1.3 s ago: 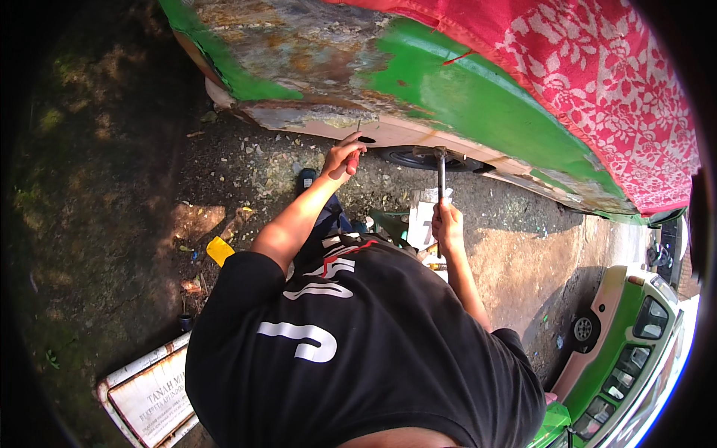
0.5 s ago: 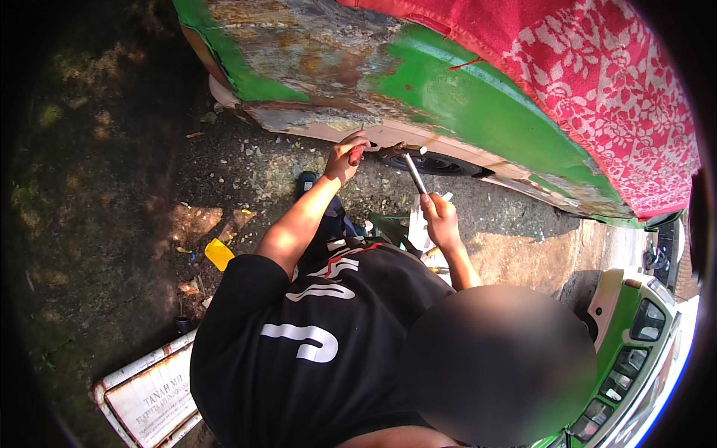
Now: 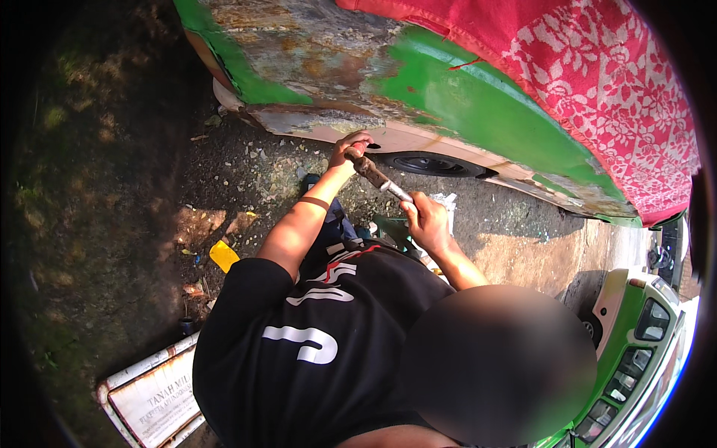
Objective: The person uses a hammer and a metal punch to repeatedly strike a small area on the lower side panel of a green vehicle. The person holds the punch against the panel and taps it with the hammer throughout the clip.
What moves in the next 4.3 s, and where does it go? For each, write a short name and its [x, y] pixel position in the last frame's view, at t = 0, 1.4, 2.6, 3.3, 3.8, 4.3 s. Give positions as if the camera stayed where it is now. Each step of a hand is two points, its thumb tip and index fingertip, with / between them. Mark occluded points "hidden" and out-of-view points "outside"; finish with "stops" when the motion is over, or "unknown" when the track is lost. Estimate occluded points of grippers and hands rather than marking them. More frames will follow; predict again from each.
metal-handled hammer: [389, 186] [428, 191] [416, 203] [422, 191] [437, 194] [435, 194]
red-handled metal punch: [358, 147] [379, 159] [382, 158] [376, 149] [371, 161] [372, 157]
left hand: [365, 143]/[369, 142] [387, 156]/[388, 156] [377, 162]/[382, 163] [379, 151]/[381, 150] [371, 168]/[377, 160] [375, 164]/[378, 158]
right hand: [400, 200]/[408, 201] [432, 209]/[432, 219] [420, 222]/[420, 226] [419, 208]/[418, 216] [437, 213]/[431, 223] [435, 213]/[428, 224]

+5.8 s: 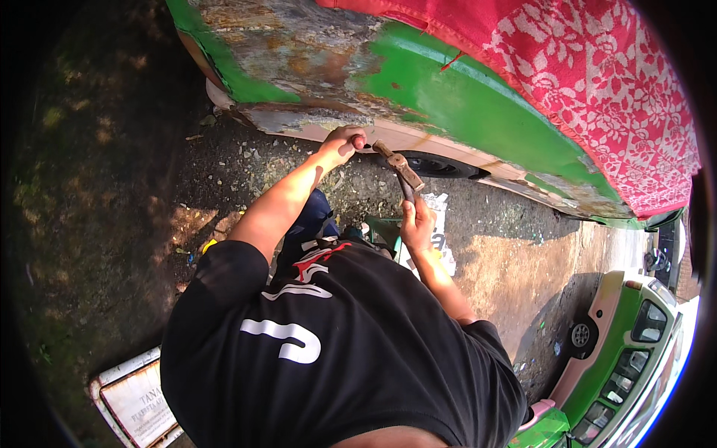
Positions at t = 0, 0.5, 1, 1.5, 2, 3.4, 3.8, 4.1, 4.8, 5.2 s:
metal-handled hammer: [407, 188] [404, 173] [428, 182] [426, 183] [427, 184] [418, 191] [407, 211] [413, 195] [397, 175] [376, 175]
red-handled metal punch: [356, 139] [345, 138] [351, 153] [353, 153] [357, 151] [342, 162] [325, 176] [317, 162] [313, 154] [314, 153]
left hand: [358, 137]/[361, 138] [345, 144]/[348, 143] [356, 154]/[358, 151] [362, 154]/[362, 151] [367, 153]/[366, 149] [344, 164]/[349, 156] [328, 174]/[333, 172] [321, 160]/[325, 156] [316, 157]/[319, 149] [315, 157]/[321, 149]
right hand: [399, 195]/[403, 204] [403, 188]/[404, 196] [426, 199]/[421, 207] [427, 202]/[422, 209] [428, 202]/[424, 210] [418, 212]/[421, 206] [402, 228]/[409, 239] [408, 211]/[415, 224] [394, 191]/[404, 208] [381, 189]/[394, 204]

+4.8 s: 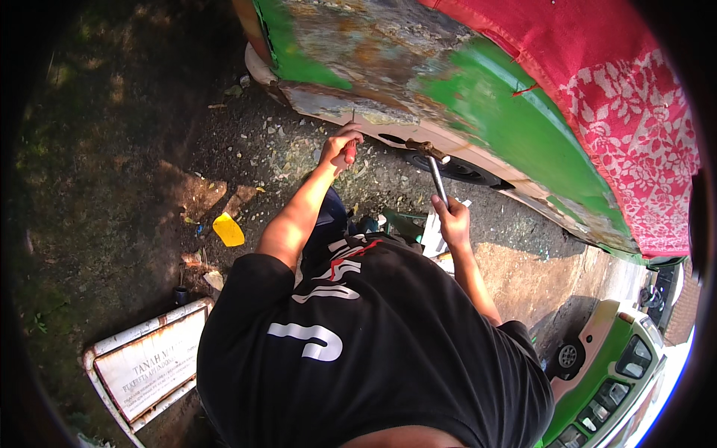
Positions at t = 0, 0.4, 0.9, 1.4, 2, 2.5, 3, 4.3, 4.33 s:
metal-handled hammer: [438, 181] [418, 179] [387, 180] [405, 176] [404, 176] [371, 163] [401, 173] [448, 239] [449, 240]
red-handled metal punch: [352, 144] [353, 143] [349, 137] [338, 136] [334, 137] [342, 134] [329, 143] [325, 199] [327, 199]
left hand: [354, 147]/[359, 140] [353, 147]/[362, 140] [350, 138]/[352, 133] [346, 135]/[351, 134] [345, 132]/[347, 133] [350, 134]/[352, 133] [334, 140]/[338, 137] [336, 194]/[337, 193] [335, 196]/[336, 195]
right hand: [433, 198]/[439, 215] [422, 194]/[430, 210] [401, 196]/[409, 201] [412, 190]/[421, 205] [410, 189]/[420, 202] [384, 177]/[401, 183] [411, 187]/[421, 202] [448, 251]/[441, 265] [448, 254]/[441, 268]

